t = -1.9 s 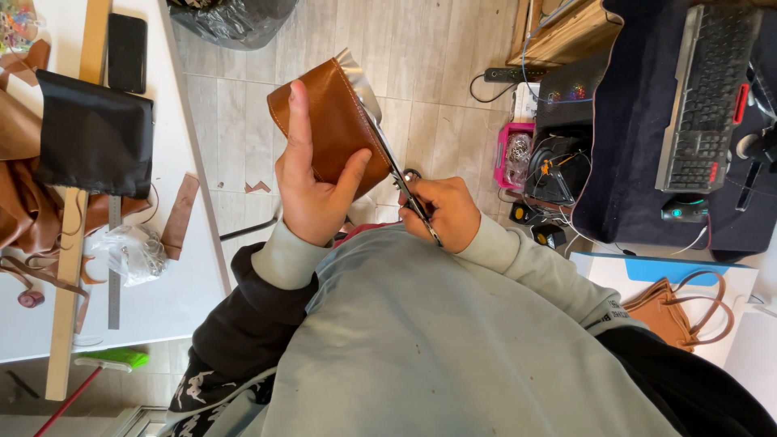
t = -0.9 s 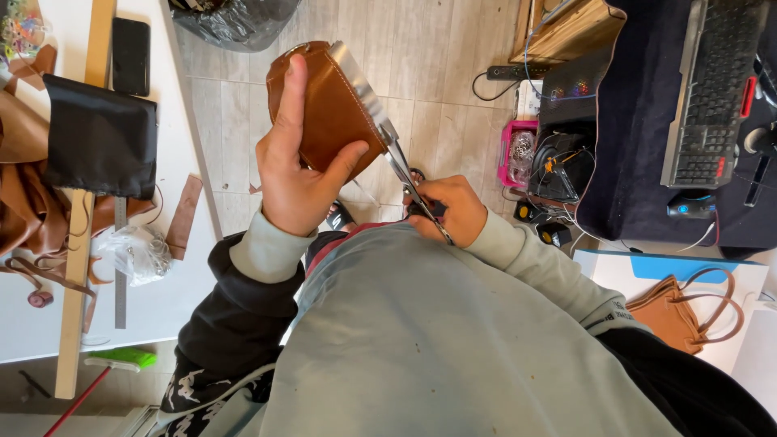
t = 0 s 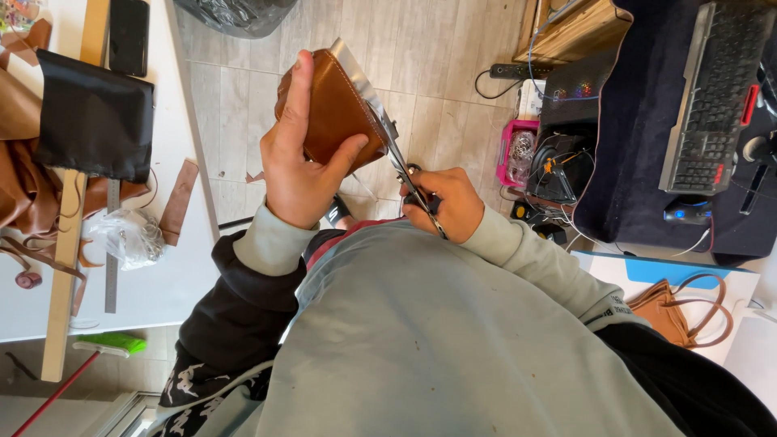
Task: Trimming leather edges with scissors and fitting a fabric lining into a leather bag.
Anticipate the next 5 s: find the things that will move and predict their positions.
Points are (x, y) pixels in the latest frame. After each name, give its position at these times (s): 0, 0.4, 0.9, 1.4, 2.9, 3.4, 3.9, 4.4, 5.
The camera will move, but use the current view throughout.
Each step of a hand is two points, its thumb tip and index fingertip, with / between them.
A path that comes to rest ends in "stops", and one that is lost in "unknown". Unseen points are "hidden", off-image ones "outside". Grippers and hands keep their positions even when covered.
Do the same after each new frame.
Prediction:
metal scissors with black handles: (404, 174) (406, 172) (399, 159) (403, 148) (398, 146) (403, 141) (398, 144) (396, 144) (397, 138)
brown leather gusset loop with black lining: (334, 112) (343, 120) (334, 109) (323, 88) (318, 80) (327, 74) (332, 94) (338, 98) (341, 98)
left hand: (363, 132)/(303, 67) (368, 135)/(309, 70) (370, 133)/(276, 56) (323, 90)/(253, 12) (313, 75)/outside (354, 108)/(264, 24) (357, 121)/(273, 44) (365, 130)/(303, 56) (365, 133)/(347, 94)
right hand: (406, 206)/(407, 195) (407, 203)/(406, 196) (406, 193)/(404, 188) (412, 192)/(404, 189) (403, 189)/(404, 182) (401, 187)/(403, 171) (401, 188)/(405, 178) (396, 187)/(398, 177) (394, 180)/(401, 179)

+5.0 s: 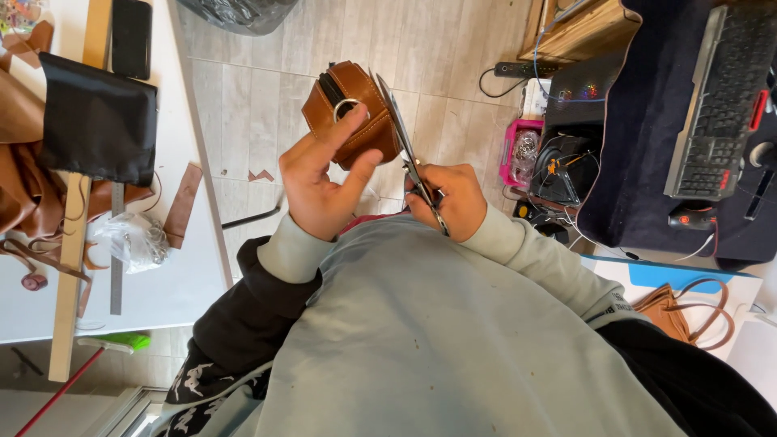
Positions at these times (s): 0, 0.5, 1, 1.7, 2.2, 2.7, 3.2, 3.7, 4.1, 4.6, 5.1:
metal scissors with black handles: (412, 166) (407, 169) (421, 147) (441, 153) (323, 90) outside outside stops
brown leather gusset loop with black lining: (352, 117) (355, 124) (352, 121) (275, 191) (149, 248) (89, 185) (82, 159) (128, 239) (236, 311) (245, 301) (219, 266)
left hand: (375, 150)/(358, 113) (384, 138)/(368, 124) (377, 139)/(359, 121) (279, 195)/(261, 162) (150, 243)/(130, 216) (106, 190)/(86, 174) (96, 159)/(85, 164) (107, 277)/(96, 295) (247, 379)/(242, 404) (295, 348)/(261, 368) (277, 234)/(292, 238)
right hand: (402, 194)/(409, 192) (394, 196)/(400, 186) (399, 182)/(403, 165) (443, 173)/(449, 158) (334, 110)/(330, 91) outside outside (189, 178)/(169, 201) (232, 211)/(234, 212) (218, 227)/(219, 227) (182, 262)/(189, 304)

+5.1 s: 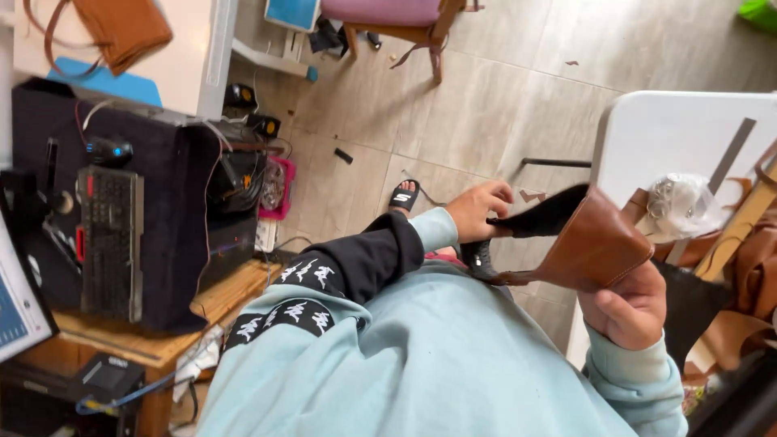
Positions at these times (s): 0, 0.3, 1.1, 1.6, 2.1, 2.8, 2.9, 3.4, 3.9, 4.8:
brown leather gusset loop with black lining: (577, 243) (585, 212) (618, 256) (644, 277) (579, 266) (586, 281) (598, 282) (546, 249) (474, 185) (251, 12)
left hand: (512, 233)/(498, 226) (515, 251)/(538, 232) (536, 230)/(550, 213) (550, 271)/(543, 244) (579, 301)/(616, 288) (601, 293)/(616, 294) (600, 292)/(613, 293) (537, 272)/(534, 257) (476, 209)/(464, 203) outside/(272, 11)
right hand: (604, 293)/(617, 246) (614, 261)/(644, 198) (655, 311)/(707, 299) (667, 368)/(713, 357) (584, 300)/(591, 289) (560, 301)/(567, 296) (561, 314)/(570, 303) (553, 322)/(562, 315) (534, 242)/(540, 228) (296, 23)/outside

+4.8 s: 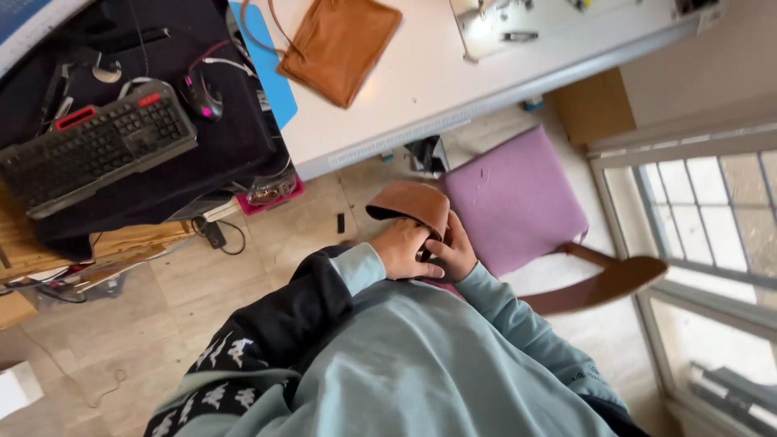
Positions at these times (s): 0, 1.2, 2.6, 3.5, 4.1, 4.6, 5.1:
brown leather gusset loop with black lining: (413, 212) (419, 40) (457, 119) (452, 144) (443, 116) (433, 119) (437, 99)
plain brown leather panel with handle: (340, 46) (334, 63) outside (293, 42) (320, 10) stops
left hand: (447, 273)/(426, 246) (308, 110)/(304, 108) outside (256, 68)/(240, 52) (424, 124)/(420, 77) (402, 114)/(432, 81) (399, 103)/(424, 72)
right hand: (427, 241)/(437, 205) (410, 51)/(423, 20) (447, 106)/(461, 89) (455, 148)/(461, 121) (440, 129)/(453, 85) (449, 163)/(446, 98) (464, 125)/(465, 84)

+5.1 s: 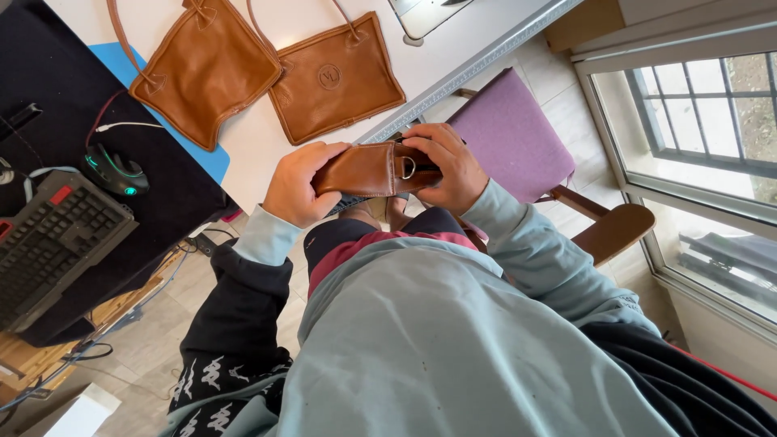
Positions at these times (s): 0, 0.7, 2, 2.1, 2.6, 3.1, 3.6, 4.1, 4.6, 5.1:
brown leather gusset loop with black lining: (374, 170) (369, 203) (369, 234) (370, 220) (370, 210) (381, 196) (358, 167) (357, 171) (356, 212) (359, 164)
left hand: (333, 190)/(351, 145) (293, 199)/(303, 174) (379, 237)/(384, 202) (356, 233)/(362, 191) (315, 230)/(322, 189) (331, 207)/(325, 196) (332, 160)/(347, 154) (366, 201)/(363, 183) (341, 203)/(331, 183) (271, 191)/(275, 172)
right hand: (413, 183)/(402, 144) (450, 223)/(445, 186) (390, 220)/(374, 202) (393, 213)/(390, 205) (424, 190)/(429, 187) (449, 184)/(453, 182) (380, 258)/(374, 248) (385, 162)/(382, 117) (380, 178)/(375, 154) (414, 112)/(411, 124)

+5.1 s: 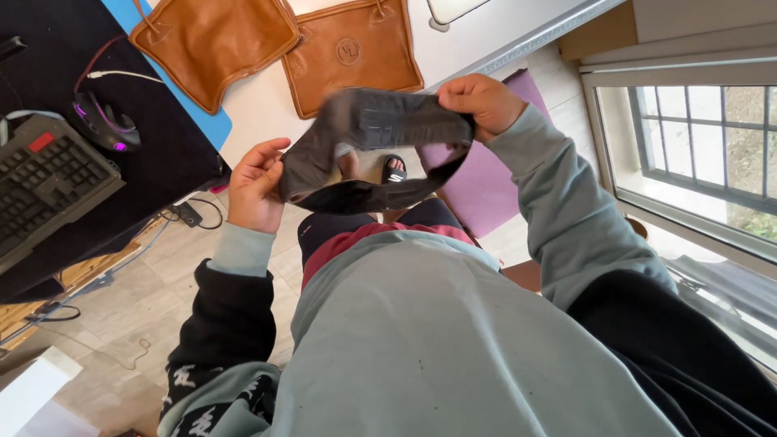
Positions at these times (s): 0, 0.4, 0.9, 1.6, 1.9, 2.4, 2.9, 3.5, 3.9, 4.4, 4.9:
brown leather gusset loop with black lining: (376, 146) (372, 138) (346, 80) (372, 96) (426, 153) (478, 221) (478, 223) (431, 206) (395, 198) (371, 178) (406, 205)
brown leather panel with logo and handle: (350, 52) (350, 52) (350, 52) (350, 52) (350, 52) (352, 56) (407, 66) (353, 85) stops
left hand: (283, 164)/(288, 143) (293, 170)/(313, 167) (310, 107)/(304, 83) (358, 192)/(348, 152) (344, 131)/(354, 116) (399, 85)/(403, 90) (388, 67)/(370, 60) (401, 171)/(403, 139) (378, 194)/(362, 192) (333, 177)/(322, 182) (394, 205)/(391, 207)
right hand: (440, 99)/(434, 111) (391, 62)/(397, 68) unknown

